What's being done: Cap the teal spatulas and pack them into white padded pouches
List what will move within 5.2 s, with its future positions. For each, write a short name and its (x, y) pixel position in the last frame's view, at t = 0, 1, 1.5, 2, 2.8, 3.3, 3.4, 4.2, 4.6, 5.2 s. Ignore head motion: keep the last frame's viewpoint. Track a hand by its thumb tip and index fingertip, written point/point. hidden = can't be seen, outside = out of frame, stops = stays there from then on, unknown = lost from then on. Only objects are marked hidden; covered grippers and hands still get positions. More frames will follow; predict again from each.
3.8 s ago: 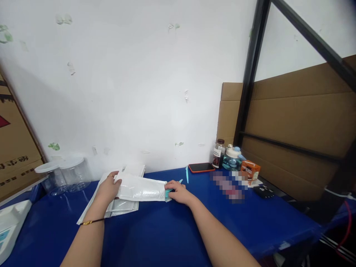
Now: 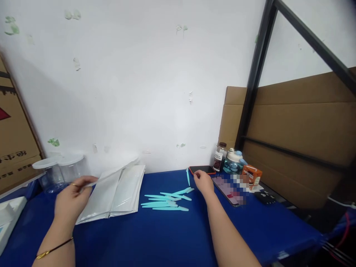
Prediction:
teal spatula: (188, 177) (179, 180) (173, 184) (171, 188) stops
teal spatula: hidden (182, 205) (182, 205) (182, 205) (177, 193) (167, 191) (167, 190) hidden hidden hidden
teal spatula: hidden hidden hidden hidden (183, 199) (183, 199) (183, 199) (174, 193) (168, 191) hidden
teal spatula: hidden hidden hidden hidden hidden hidden hidden (184, 203) (184, 203) (175, 198)
left hand: (90, 191)/(95, 182) (176, 204)/(177, 192) (165, 186)/(169, 187) (162, 188)/(162, 191) (168, 192)/(168, 196) (158, 189)/(159, 192) (158, 190)/(159, 190) (167, 194)/(166, 196) (157, 190)/(157, 191) (166, 198)/(166, 200)
right hand: (195, 175)/(193, 175) (185, 186)/(182, 185) (177, 180)/(179, 176) (181, 185)/(181, 186) (184, 183)/(183, 187) (188, 187)/(188, 189) (189, 188)/(189, 189) (187, 197)/(187, 195) (192, 193)/(190, 186) (191, 199)/(188, 199)

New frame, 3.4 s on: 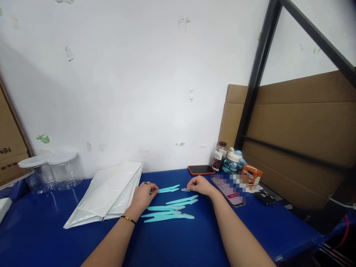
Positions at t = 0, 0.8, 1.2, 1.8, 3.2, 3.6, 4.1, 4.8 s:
teal spatula: (182, 200) (173, 193) (166, 192) hidden hidden hidden hidden hidden
teal spatula: hidden (183, 204) (183, 204) (174, 199) hidden hidden hidden hidden
left hand: (156, 191)/(157, 191) (166, 194)/(164, 197) (155, 191)/(155, 191) (164, 199)/(164, 202) (162, 203)/(161, 205) (160, 193)/(160, 194) (163, 203)/(161, 204) (168, 205)/(165, 208)
right hand: (188, 189)/(188, 189) (186, 198)/(186, 196) (191, 193)/(189, 187) (190, 200)/(187, 200) (174, 204)/(175, 204) (186, 194)/(185, 193) (180, 207)/(180, 203) (173, 212)/(175, 208)

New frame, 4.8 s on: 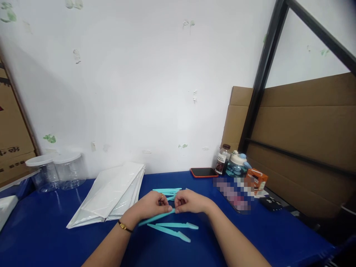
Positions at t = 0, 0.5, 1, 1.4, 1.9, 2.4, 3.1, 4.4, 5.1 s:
teal spatula: (159, 217) (167, 198) hidden hidden hidden hidden hidden hidden hidden
teal spatula: (170, 231) (170, 231) (173, 208) (165, 198) hidden hidden hidden hidden hidden
teal spatula: (177, 225) (177, 225) (177, 225) (177, 225) (172, 224) (164, 211) (166, 216) (168, 217) (167, 224)
clear plastic cap: hidden hidden hidden hidden hidden (200, 195) (193, 214) (180, 215) (183, 219)
left hand: (171, 208)/(167, 210) (166, 199)/(166, 197) (174, 208)/(170, 213) (165, 200)/(164, 199) (172, 228)/(172, 226) (164, 212)/(163, 210) (162, 217)/(163, 218) (163, 220)/(164, 220) (161, 202)/(160, 203)
right hand: (176, 215)/(178, 211) (189, 205)/(190, 201) (186, 211)/(185, 207) (193, 198)/(192, 196) (184, 227)/(182, 221) (202, 197)/(200, 197) (199, 216)/(195, 214) (184, 215)/(180, 215) (201, 202)/(198, 200)

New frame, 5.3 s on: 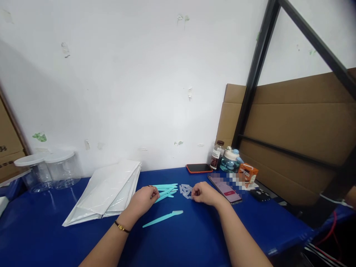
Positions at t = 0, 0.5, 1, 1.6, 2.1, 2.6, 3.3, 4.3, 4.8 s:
teal spatula: (163, 197) (165, 205) (167, 206) (167, 209) stops
teal spatula: hidden hidden hidden hidden (165, 198) (166, 202) (165, 203) (167, 206) (167, 206)
clear plastic cap: (192, 197) (184, 201) (182, 202) (180, 205) (180, 205) (180, 205) hidden hidden hidden
left hand: (158, 195)/(157, 199) (159, 205)/(161, 208) (160, 205)/(161, 209) (163, 203)/(163, 202) (159, 200)/(158, 202) (159, 204)/(158, 206) (156, 205)/(156, 206) (159, 195)/(158, 200) (165, 200)/(165, 204)
right hand: (195, 199)/(193, 200) (187, 202)/(187, 203) (187, 201)/(184, 203) (189, 194)/(185, 195) (186, 196)/(185, 194) (185, 193)/(184, 194) (184, 201)/(183, 201) (185, 196)/(184, 197) (181, 197)/(180, 199)

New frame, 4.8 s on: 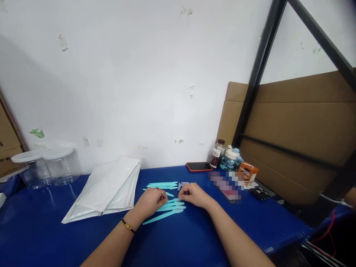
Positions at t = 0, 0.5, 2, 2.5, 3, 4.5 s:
clear plastic cap: hidden hidden (190, 188) (181, 194) (179, 198) (179, 197)
left hand: (165, 198)/(165, 202) (158, 196)/(158, 196) (160, 193)/(160, 194) (160, 192)/(160, 198) (163, 194)/(164, 197) (164, 187)/(164, 195)
right hand: (181, 195)/(180, 197) (186, 190)/(181, 190) (192, 189)/(191, 188) (186, 193)/(185, 195) (184, 192)/(181, 195) (186, 179)/(182, 180)

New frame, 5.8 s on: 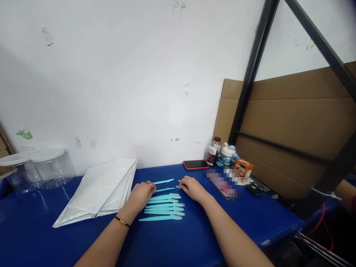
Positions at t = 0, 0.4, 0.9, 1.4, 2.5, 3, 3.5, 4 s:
bunch of teal spatulas: (164, 208) (164, 208) (164, 208) (164, 208) (169, 206) (173, 198) (177, 184) (181, 183)
clear plastic cap: (178, 187) (176, 188) (174, 193) (174, 192) hidden hidden hidden hidden
left hand: (155, 189)/(153, 194) (155, 188)/(154, 194) (157, 191)/(157, 196) (153, 187)/(154, 191) (166, 222)/(168, 192) (165, 207)/(167, 200) (179, 198)/(176, 181) (117, 183)/(97, 168)
right hand: (182, 186)/(180, 189) (180, 187)/(178, 190) (178, 189)/(175, 191) (183, 186)/(181, 186) (184, 182)/(179, 180) (185, 177)/(181, 173) (170, 181)/(166, 184) (175, 179)/(173, 179)

